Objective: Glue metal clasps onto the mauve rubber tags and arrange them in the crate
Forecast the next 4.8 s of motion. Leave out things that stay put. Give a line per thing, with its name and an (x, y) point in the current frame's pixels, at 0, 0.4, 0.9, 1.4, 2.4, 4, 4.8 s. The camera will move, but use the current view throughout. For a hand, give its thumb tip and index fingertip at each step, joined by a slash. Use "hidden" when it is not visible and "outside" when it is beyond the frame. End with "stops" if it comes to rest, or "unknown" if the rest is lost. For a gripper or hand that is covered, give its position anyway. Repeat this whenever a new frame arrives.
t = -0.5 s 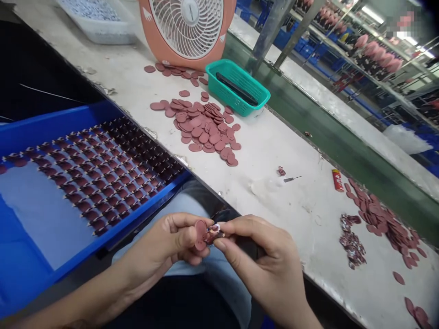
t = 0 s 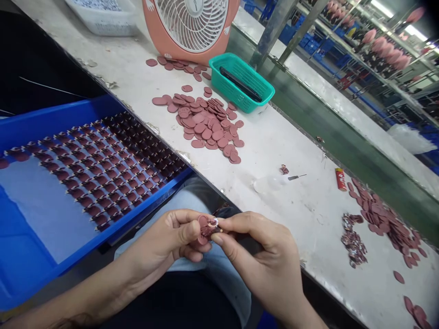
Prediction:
mauve rubber tag: (204, 228) (203, 228) (203, 228) (202, 239) (201, 250) (205, 193) outside
metal clasp with mauve strap: (213, 225) (213, 225) (211, 229) (204, 248) (202, 271) (192, 198) outside
left hand: (208, 222)/(208, 238) (205, 217)/(203, 239) (207, 218)/(211, 228) (209, 233)/(215, 236) (208, 244)/(212, 253) (195, 205)/(186, 200) outside
right hand: (215, 234)/(216, 230) (214, 233)/(216, 231) (214, 237)/(215, 237) (214, 253)/(210, 252) (216, 265)/(207, 254) (208, 207)/(202, 195) unknown

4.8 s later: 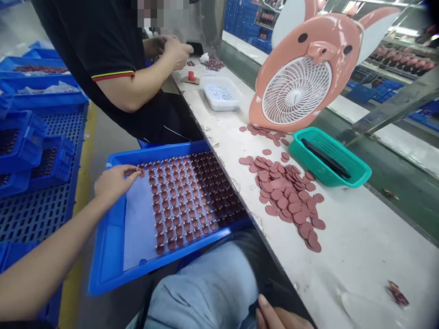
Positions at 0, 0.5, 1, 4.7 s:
clear glue bottle with needle tip: (367, 311) (367, 311) (367, 311) outside
mauve rubber tag: (140, 172) (145, 170) hidden (171, 198)
metal clasp with mauve strap: (137, 168) (142, 166) hidden (170, 194)
left hand: (151, 174)/(144, 173) (153, 163)/(147, 172) (185, 165)/(184, 161) outside/(294, 313)

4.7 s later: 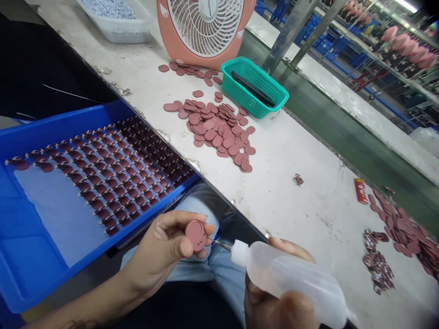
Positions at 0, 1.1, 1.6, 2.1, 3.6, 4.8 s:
clear glue bottle with needle tip: (292, 281) (273, 182) (272, 189) stops
mauve rubber tag: (196, 235) hidden hidden (192, 229) (209, 254) (204, 259)
metal clasp with mauve strap: (298, 179) (298, 179) (296, 175) (297, 176) (222, 254) (215, 275)
right hand: (283, 293)/(270, 244) (261, 189)/(264, 175) (300, 176)/(302, 176) (299, 173)/(301, 173) (219, 266)/(221, 266) (218, 275)/(213, 276)

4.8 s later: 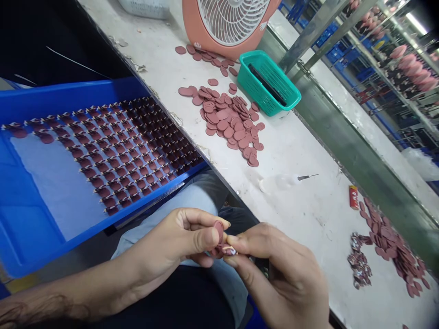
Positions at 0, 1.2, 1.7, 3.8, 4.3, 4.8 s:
mauve rubber tag: (217, 236) (213, 227) (211, 223) (28, 150) (25, 146) (20, 140)
metal clasp with mauve strap: (228, 250) (222, 257) (220, 247) outside hidden hidden
left hand: (229, 229)/(227, 234) (224, 229)/(215, 247) (220, 226)/(219, 234) (18, 127)/(8, 118) unknown
right hand: (229, 252)/(228, 250) (224, 254)/(217, 252) (222, 245)/(216, 245) unknown

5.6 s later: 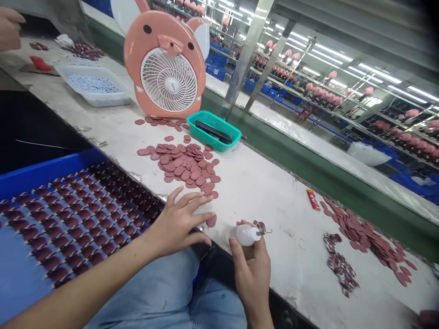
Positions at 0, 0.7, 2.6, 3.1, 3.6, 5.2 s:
clear glue bottle with needle tip: (245, 236) (216, 260) hidden (236, 310) (243, 309) (239, 220)
mauve rubber tag: (211, 220) (190, 264) (170, 269) (170, 269) (170, 268) hidden
left hand: (210, 233)/(216, 217) (196, 270)/(198, 247) (169, 264)/(182, 253) (170, 262)/(182, 252) (167, 266)/(180, 253) unknown
right hand: (234, 237)/(240, 225) (203, 251)/(207, 245) unknown

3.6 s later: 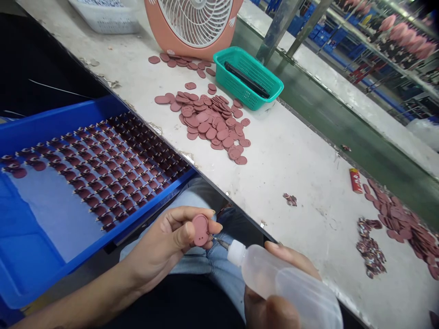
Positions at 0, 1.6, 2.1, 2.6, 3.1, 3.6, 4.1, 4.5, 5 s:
clear glue bottle with needle tip: (287, 284) (271, 189) stops
mauve rubber tag: (200, 229) hidden hidden (213, 208) (209, 245) (207, 249) (207, 246) stops
metal clasp with mauve strap: hidden hidden hidden outside (229, 242) (221, 243) (217, 244) (215, 249) (214, 246)
right hand: (266, 302)/(264, 252) (385, 155)/(387, 151) unknown

